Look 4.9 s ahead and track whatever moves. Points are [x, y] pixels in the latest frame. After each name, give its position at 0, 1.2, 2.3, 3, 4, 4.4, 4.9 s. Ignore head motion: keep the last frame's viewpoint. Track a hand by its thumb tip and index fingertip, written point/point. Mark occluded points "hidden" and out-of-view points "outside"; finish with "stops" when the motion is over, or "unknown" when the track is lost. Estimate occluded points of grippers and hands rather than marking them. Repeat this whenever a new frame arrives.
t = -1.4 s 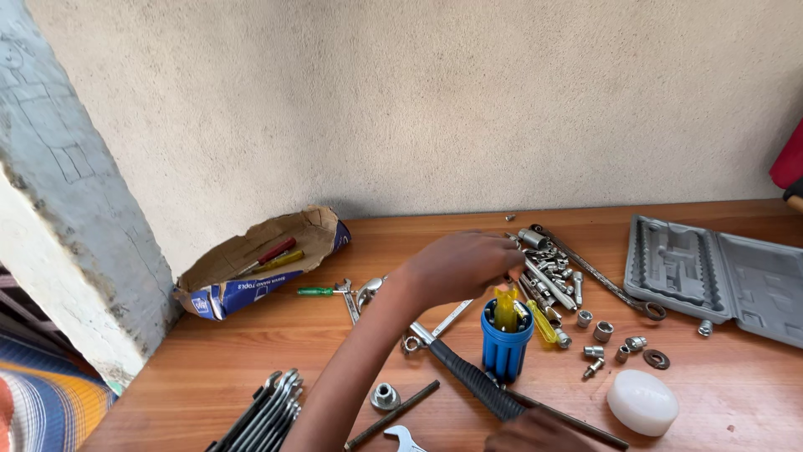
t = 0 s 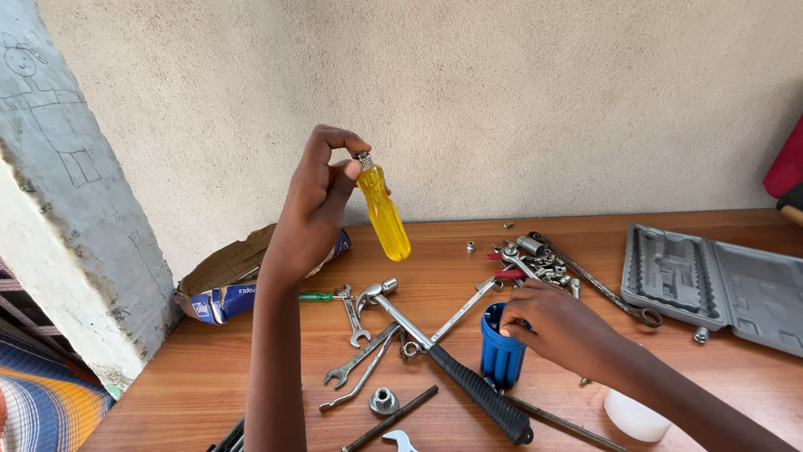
yellow screwdriver handle: [383, 211] [440, 274] [523, 288] [526, 294] [519, 286] [416, 275] [406, 269]
metal screwdriver shaft: hidden [512, 315] [605, 238] [607, 244] [615, 251] [597, 259] [574, 262]
left hand: [359, 161]/[361, 147] [475, 224]/[474, 200] [548, 310]/[554, 266] [562, 332]/[543, 276] [549, 296]/[539, 259] [536, 284]/[525, 246] [526, 276]/[517, 236]
right hand: [507, 334]/[504, 327] [519, 302]/[517, 285] [670, 204]/[662, 201] [676, 219]/[672, 209] [676, 234]/[677, 215] [656, 252]/[674, 237] [636, 263]/[657, 252]

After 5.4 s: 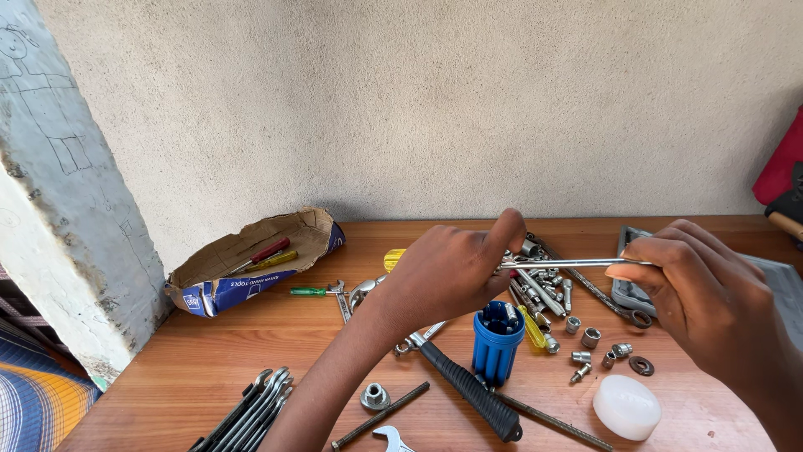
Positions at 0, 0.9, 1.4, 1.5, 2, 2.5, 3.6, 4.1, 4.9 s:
yellow screwdriver handle: [395, 260] [394, 261] [388, 251] [387, 253] [500, 263] [484, 262] [396, 226] [438, 228] [466, 213]
metal screwdriver shaft: [572, 262] [541, 265] [533, 260] [532, 260] [571, 257] [574, 253] [348, 95] [392, 108] [379, 121]
left hand: [509, 272]/[511, 236] [515, 278]/[502, 231] [503, 271]/[495, 226] [504, 270]/[493, 225] [518, 281]/[512, 233] [523, 275]/[526, 195] [399, 148]/[417, 166] [414, 157]/[451, 169] [436, 169]/[435, 161]
right hand: [617, 277]/[636, 251] [576, 281]/[591, 268] [576, 273]/[585, 263] [574, 272]/[579, 261] [612, 254]/[624, 244] [610, 258]/[624, 246] [384, 286]/[401, 247] [436, 267]/[440, 239] [456, 234]/[482, 211]

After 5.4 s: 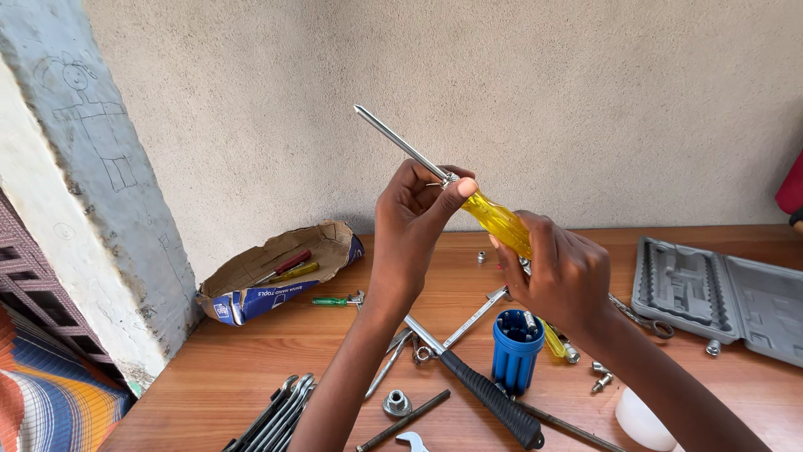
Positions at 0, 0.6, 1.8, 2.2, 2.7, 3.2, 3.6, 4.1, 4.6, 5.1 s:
yellow screwdriver handle: [498, 222] [497, 219] [491, 244] [509, 213] [481, 239] [480, 225] [486, 221] [501, 248] [507, 239] [493, 243]
metal screwdriver shaft: [400, 142] [402, 143] [434, 138] [431, 158] [422, 128] [421, 123] [416, 130] [462, 145] [459, 152] [431, 180]
left hand: [468, 186]/[459, 178] [457, 177]/[428, 155] [472, 196]/[490, 204] [489, 195]/[499, 185] [446, 174]/[474, 178] [458, 171]/[475, 169] [456, 175]/[474, 176] [486, 201]/[507, 206] [486, 205]/[509, 196] [464, 227]/[489, 189]
right hand: [498, 241]/[521, 222] [502, 243]/[521, 218] [484, 280]/[479, 247] [514, 230]/[523, 195] [495, 279]/[468, 228] [483, 268]/[482, 204] [490, 257]/[496, 200] [485, 262]/[475, 250] [488, 253]/[500, 237] [477, 263]/[487, 238]

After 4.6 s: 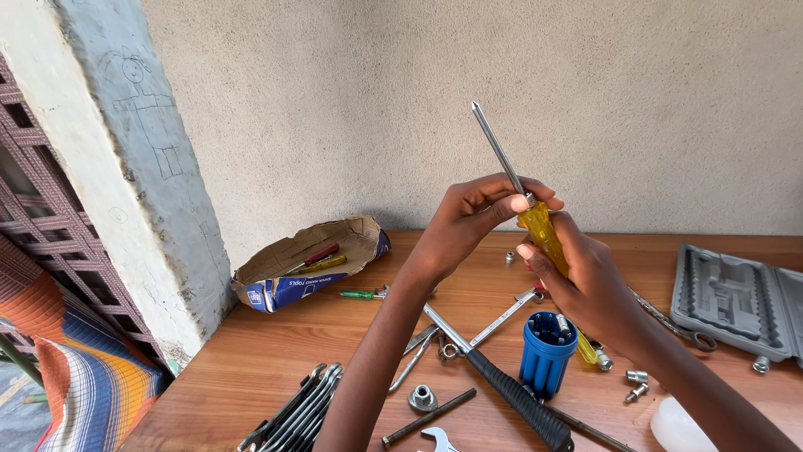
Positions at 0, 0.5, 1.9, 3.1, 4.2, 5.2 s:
yellow screwdriver handle: [545, 239] [529, 242] [544, 223] [537, 248] [524, 253] [519, 255]
metal screwdriver shaft: [498, 148] [467, 175] [503, 147] [503, 148] [528, 139] [537, 139]
left hand: [526, 202]/[550, 194] [500, 224]/[528, 186] [542, 197]/[559, 163] [523, 204]/[550, 162] [528, 206]/[534, 142] [533, 203]/[545, 143]
right hand: [522, 252]/[535, 236] [511, 261]/[522, 236] [529, 241]/[541, 220] [540, 244]/[526, 238] [532, 250]/[521, 235] [531, 252]/[527, 249]

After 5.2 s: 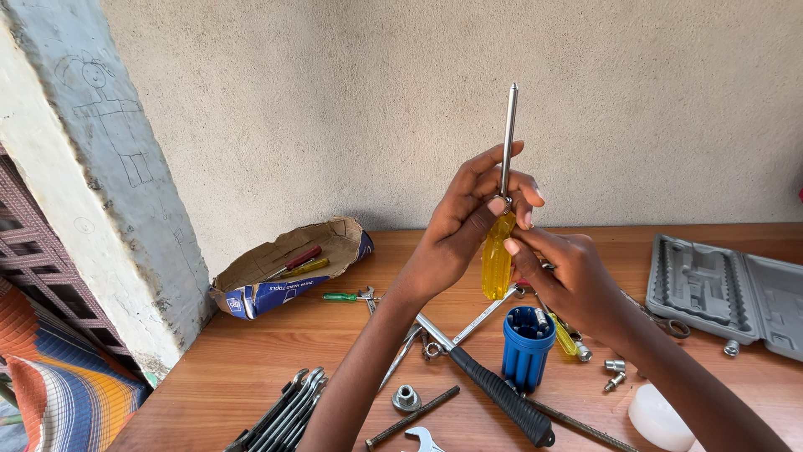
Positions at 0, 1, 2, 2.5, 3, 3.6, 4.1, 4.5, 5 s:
yellow screwdriver handle: [497, 254] [492, 255] [477, 263] [473, 267] [470, 272] stops
metal screwdriver shaft: [509, 139] [506, 140] [503, 156] [494, 156] [490, 169] [497, 176] [486, 174] [462, 175] [462, 175]
left hand: [507, 202]/[516, 143] [499, 202]/[515, 142] [477, 210]/[514, 166] [471, 209]/[507, 168] [469, 215]/[501, 190] [482, 214]/[504, 200] [477, 209]/[495, 201] [463, 208]/[476, 203] [462, 212]/[474, 207]
right hand: [509, 251]/[506, 247] [505, 252]/[501, 247] [493, 267]/[488, 251] [491, 274]/[485, 255] [486, 276]/[480, 258] [491, 272]/[485, 263] [485, 276]/[479, 258] [481, 289]/[480, 266] [482, 279]/[479, 266]

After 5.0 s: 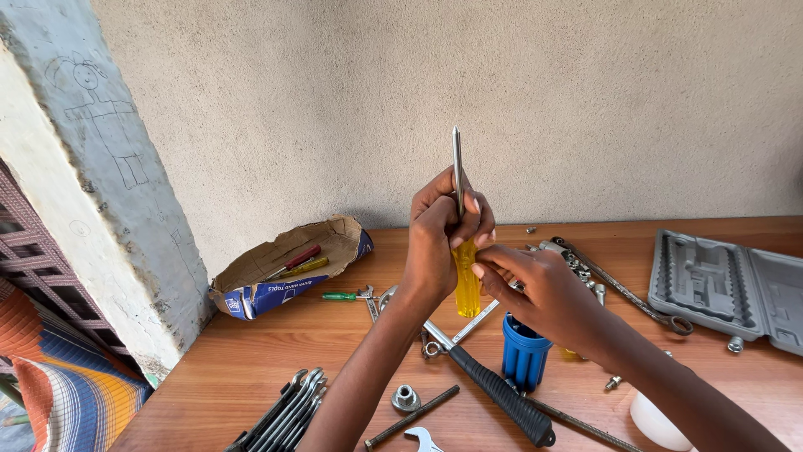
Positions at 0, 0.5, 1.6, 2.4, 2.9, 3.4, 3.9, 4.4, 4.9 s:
metal screwdriver shaft: [458, 173] [458, 176] [446, 174] [450, 175] [459, 182] [453, 178] [438, 177] [443, 178] [458, 185]
left hand: [458, 211]/[469, 206] [458, 211]/[469, 209] [449, 211]/[455, 210] [453, 211]/[461, 214] [459, 217]/[467, 223] [456, 218]/[464, 220] [447, 216]/[452, 217] [448, 213]/[460, 219] [458, 216]/[469, 226]

